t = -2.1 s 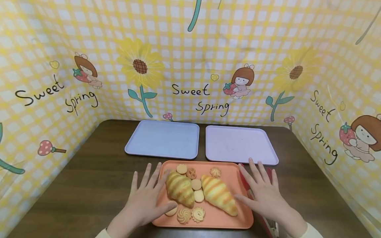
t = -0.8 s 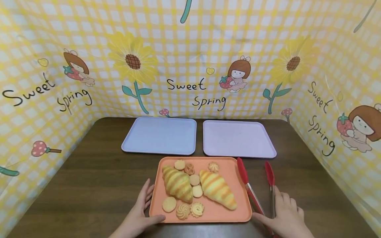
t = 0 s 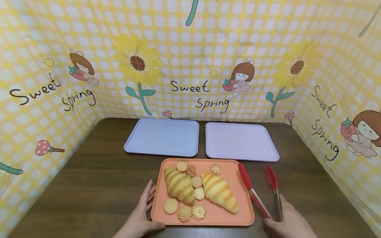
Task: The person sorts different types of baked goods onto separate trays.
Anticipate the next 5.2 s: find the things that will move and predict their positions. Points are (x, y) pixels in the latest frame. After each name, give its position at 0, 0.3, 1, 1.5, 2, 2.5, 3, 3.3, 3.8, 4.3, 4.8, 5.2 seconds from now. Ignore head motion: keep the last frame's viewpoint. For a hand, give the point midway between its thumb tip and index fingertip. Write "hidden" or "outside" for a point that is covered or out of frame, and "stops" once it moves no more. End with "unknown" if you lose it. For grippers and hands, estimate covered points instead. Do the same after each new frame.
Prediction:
red-tipped metal tongs: (264, 196) (266, 191) (261, 180) (245, 185) (239, 198) (237, 201) (237, 200) (238, 199) (238, 195) (235, 180) (225, 161) (216, 152)
light orange-striped croissant: (219, 192) (219, 192) (219, 192) (219, 192) (219, 192) (218, 190) (219, 189) (219, 189) (220, 186) (217, 170) (209, 154) (200, 146)
right hand: (262, 204) (269, 202) (265, 193) (250, 195) (246, 209) (245, 209) (246, 207) (246, 207) (248, 202) (246, 185) (237, 167) (227, 158)

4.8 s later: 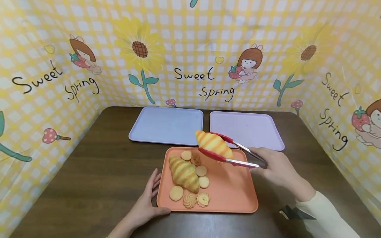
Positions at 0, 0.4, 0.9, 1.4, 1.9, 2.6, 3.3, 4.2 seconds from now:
red-tipped metal tongs: (231, 152) (222, 144) (211, 133) (198, 127) (185, 123) (176, 123) (174, 128) (175, 127)
light orange-striped croissant: (214, 145) (205, 137) (196, 127) (183, 120) (173, 117) (166, 118) (164, 123) (165, 124)
right hand: (242, 158) (232, 149) (220, 138) (206, 130) (191, 126) (180, 127) (178, 133) (179, 131)

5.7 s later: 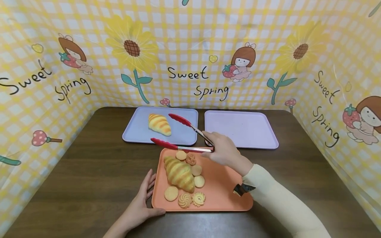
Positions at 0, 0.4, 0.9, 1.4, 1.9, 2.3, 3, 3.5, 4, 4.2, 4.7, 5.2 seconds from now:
red-tipped metal tongs: (187, 138) (192, 150) (200, 160) (205, 177) (204, 183) (202, 181) (200, 180) (200, 180) (200, 179) (201, 175) (204, 161) (203, 146)
darker golden-brown croissant: (179, 174) (179, 174) (179, 174) (179, 174) (179, 174) (179, 174) (179, 173) (179, 173) (179, 172) (179, 168) (184, 153) (183, 137)
right hand: (195, 142) (203, 154) (212, 164) (217, 180) (215, 187) (212, 186) (211, 185) (211, 185) (211, 184) (212, 181) (216, 168) (215, 154)

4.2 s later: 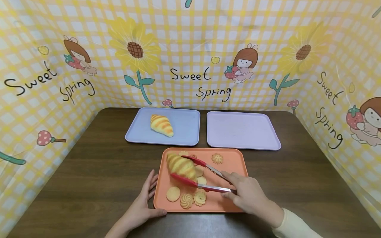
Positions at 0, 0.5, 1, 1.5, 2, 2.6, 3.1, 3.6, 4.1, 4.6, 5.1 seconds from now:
red-tipped metal tongs: (203, 176) (206, 162) (205, 147) (204, 135) (201, 128) (198, 124) (197, 127) (195, 129) (195, 130) (197, 128) (201, 126)
darker golden-brown croissant: (182, 168) (186, 153) (185, 138) (186, 126) (184, 118) (184, 117) (185, 121) (184, 124) stops
right hand: (214, 182) (218, 169) (217, 154) (215, 143) (209, 134) (204, 130) (201, 133) (200, 136) (200, 136) (201, 135) (207, 133)

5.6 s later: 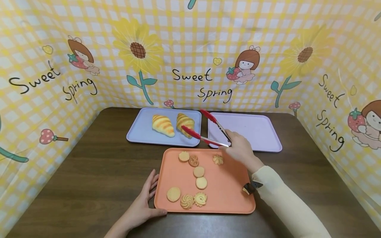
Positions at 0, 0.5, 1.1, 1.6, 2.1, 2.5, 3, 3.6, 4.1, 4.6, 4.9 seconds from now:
red-tipped metal tongs: (208, 130) (209, 141) (207, 159) (205, 165) (205, 164) stops
right hand: (216, 137) (219, 147) (218, 163) (216, 168) stops

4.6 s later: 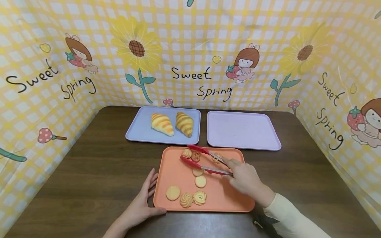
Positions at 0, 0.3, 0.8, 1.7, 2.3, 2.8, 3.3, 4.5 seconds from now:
red-tipped metal tongs: (207, 161) (206, 161) (206, 162) (212, 155) (226, 140) (231, 133) (233, 129) (230, 131)
small golden swirl cookie: (186, 153) (186, 153) (185, 155) (191, 147) (208, 131) (217, 124) (219, 121) (220, 122)
right hand: (215, 166) (214, 165) (213, 165) (221, 161) (234, 147) (236, 140) stops

